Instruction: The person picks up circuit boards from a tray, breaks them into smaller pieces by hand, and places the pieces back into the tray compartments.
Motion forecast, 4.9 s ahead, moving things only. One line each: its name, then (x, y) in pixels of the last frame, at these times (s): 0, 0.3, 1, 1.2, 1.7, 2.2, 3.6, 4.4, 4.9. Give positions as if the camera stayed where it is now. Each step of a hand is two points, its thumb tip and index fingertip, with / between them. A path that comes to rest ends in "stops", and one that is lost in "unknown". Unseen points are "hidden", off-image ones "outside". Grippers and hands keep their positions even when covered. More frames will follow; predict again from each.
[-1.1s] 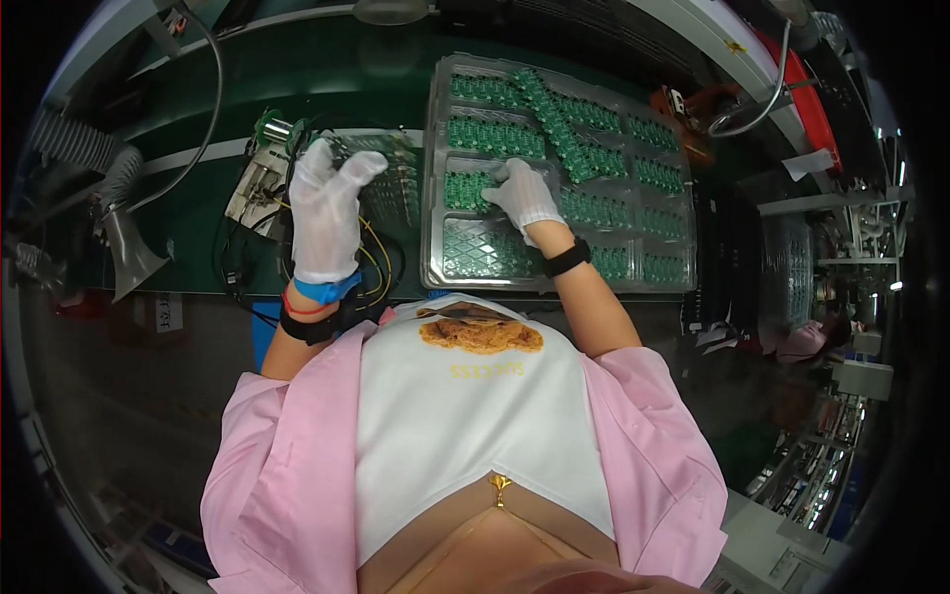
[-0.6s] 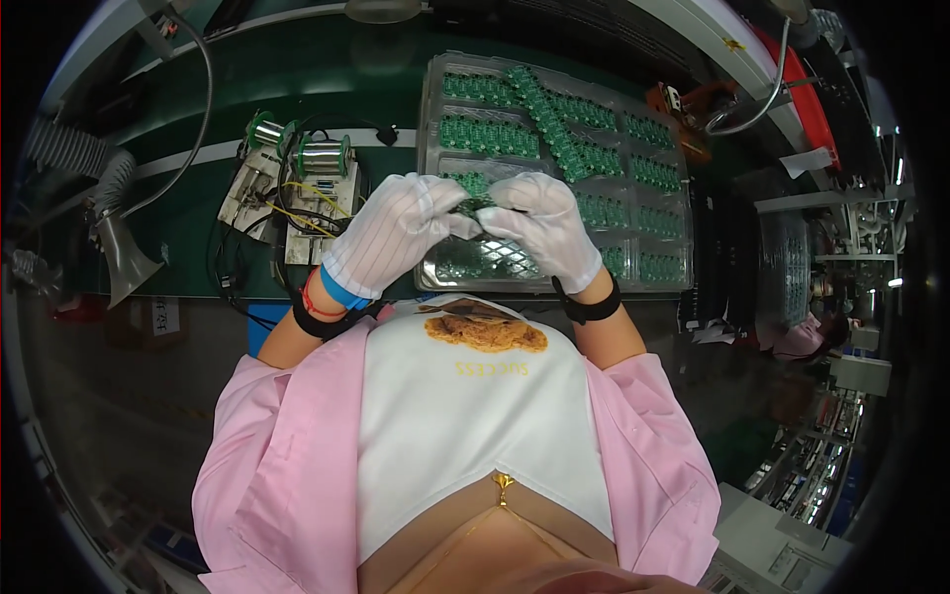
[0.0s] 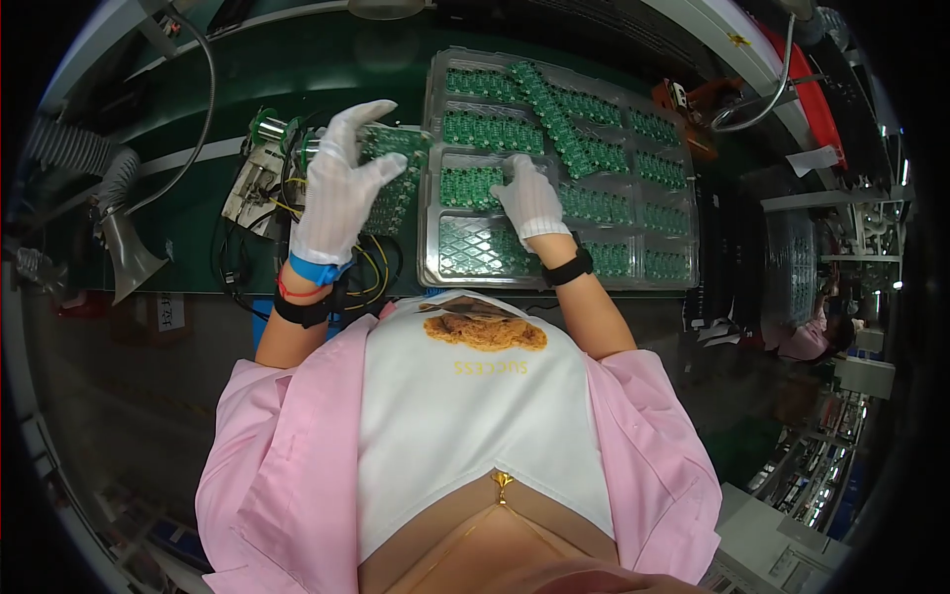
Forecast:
green circuit board panel: (389, 171) (450, 185) (450, 194) (408, 167) (473, 183) (428, 187) (479, 201) (486, 234) (515, 244)
long green circuit board strip: (551, 117) (551, 117) (551, 117) (551, 117) (551, 117) (551, 117) (551, 117) (561, 118) (576, 110)
small green circuit board piece: hidden hidden (539, 179) (520, 185) hidden hidden hidden hidden hidden
left hand: (400, 159)/(387, 106) (454, 201)/(462, 123) (439, 214)/(451, 202) (422, 172)/(427, 137) (471, 198)/(475, 152) (437, 180)/(451, 170) (474, 198)/(475, 175) (472, 239)/(481, 217) (503, 247)/(501, 225)
right hand: (503, 180)/(516, 173) (465, 192)/(473, 166) (523, 176)/(525, 167) (523, 179)/(526, 176) (485, 208)/(496, 182) (534, 177)/(537, 173) (536, 190)/(549, 179) (589, 164)/(607, 136) (617, 150)/(628, 118)

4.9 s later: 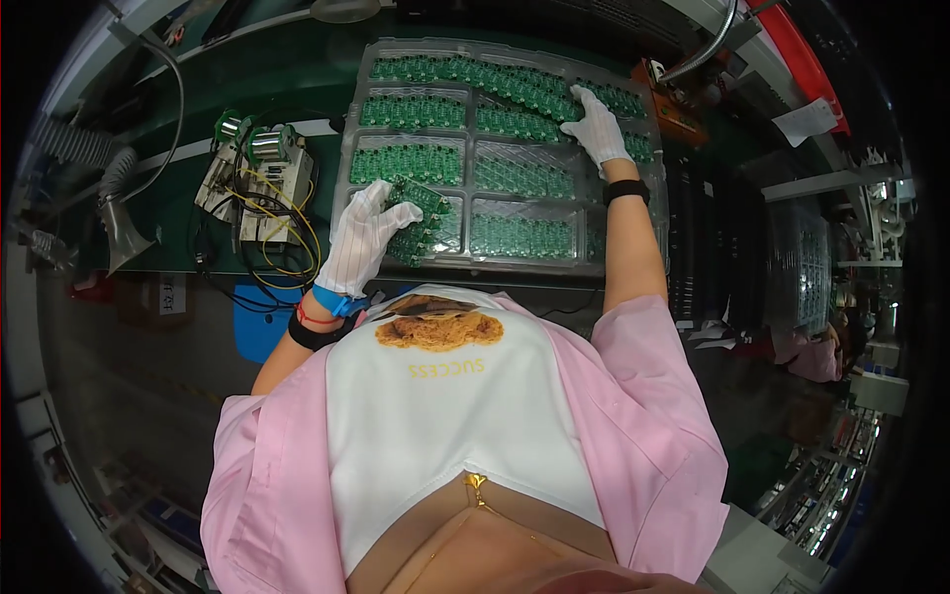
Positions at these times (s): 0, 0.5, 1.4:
green circuit board panel: (417, 217) (434, 221) (437, 216)
left hand: (401, 219)/(402, 198) (420, 217)/(422, 201) (421, 220)/(434, 199)
right hand: (565, 124)/(576, 88) (585, 103)/(598, 90) (491, 162)/(498, 157)

